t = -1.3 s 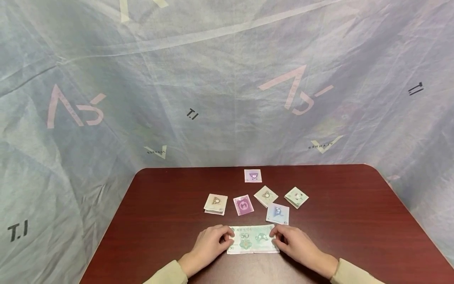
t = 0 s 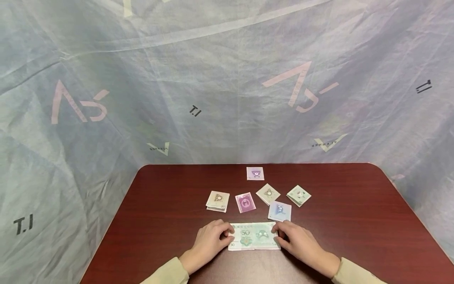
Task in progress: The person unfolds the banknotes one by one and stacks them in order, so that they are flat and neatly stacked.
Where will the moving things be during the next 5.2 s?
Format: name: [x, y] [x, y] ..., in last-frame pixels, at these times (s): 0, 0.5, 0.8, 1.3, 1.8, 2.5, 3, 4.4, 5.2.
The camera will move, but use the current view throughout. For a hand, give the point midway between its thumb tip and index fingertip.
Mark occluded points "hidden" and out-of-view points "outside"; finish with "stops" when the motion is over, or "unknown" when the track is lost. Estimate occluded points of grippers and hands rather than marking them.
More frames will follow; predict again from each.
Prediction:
tan 20 banknote: [218, 200] [218, 200] [218, 202] [218, 201] [218, 200] [214, 192] [220, 185] [250, 210] [250, 210]
left hand: [232, 237] [222, 203] [217, 196] [215, 196] [210, 196] [203, 194] [211, 193] [239, 217] [242, 219]
right hand: [275, 237] [275, 237] [275, 238] [275, 237] [275, 237] [275, 239] [275, 239] [267, 208] [262, 204]

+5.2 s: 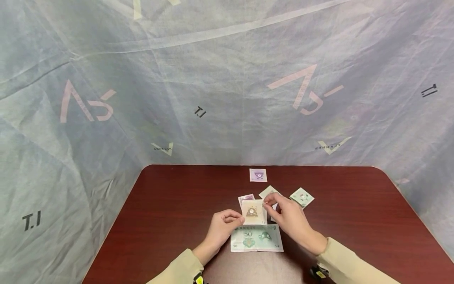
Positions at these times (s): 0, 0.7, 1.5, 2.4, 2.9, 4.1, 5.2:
tan 20 banknote: [254, 211] [256, 213] [257, 222] [254, 214] [253, 212] [256, 229] [257, 237]
left hand: [245, 220] [246, 221] [241, 202] [232, 214] [232, 213] [237, 229] [236, 239]
right hand: [266, 206] [266, 206] [266, 213] [275, 205] [275, 202] [277, 229] [275, 236]

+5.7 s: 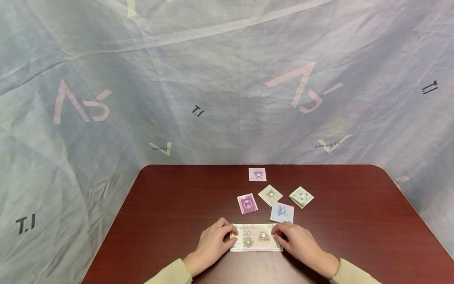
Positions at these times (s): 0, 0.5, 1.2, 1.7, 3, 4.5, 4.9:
blue 10 banknote: [282, 213] [282, 213] [282, 213] [283, 214] [286, 210] [272, 214] [269, 221]
left hand: [236, 238] [237, 238] [237, 239] [237, 239] [237, 239] [246, 216] [254, 213]
right hand: [275, 237] [276, 238] [290, 211] [292, 212] [298, 207] [278, 202] [272, 207]

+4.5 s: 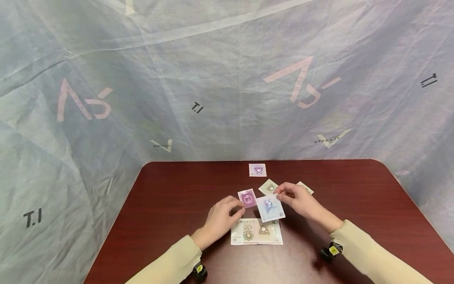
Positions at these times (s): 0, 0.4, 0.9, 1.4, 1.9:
blue 10 banknote: [270, 207] [267, 214] [268, 218] [261, 202] [259, 199]
left hand: [246, 210] [254, 208] [255, 216] [249, 208] [249, 205]
right hand: [278, 197] [271, 201] [269, 203] [276, 195] [271, 197]

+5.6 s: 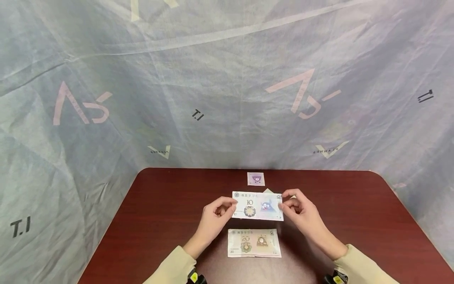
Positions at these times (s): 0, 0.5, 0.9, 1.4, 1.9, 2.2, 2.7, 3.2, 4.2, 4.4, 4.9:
blue 10 banknote: [258, 206] [256, 211] [255, 222] [254, 238] [254, 241] stops
left hand: [237, 206] [236, 210] [236, 223] [235, 240] stops
right hand: [281, 203] [276, 213] [274, 224] [274, 239] stops

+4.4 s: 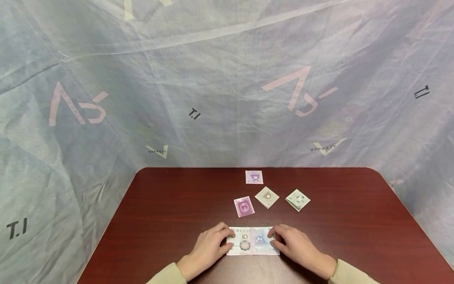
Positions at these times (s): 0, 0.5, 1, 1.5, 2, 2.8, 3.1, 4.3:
right hand: [271, 241] [271, 240] [277, 233] [285, 216] [287, 209] [270, 188] [264, 182] [263, 183]

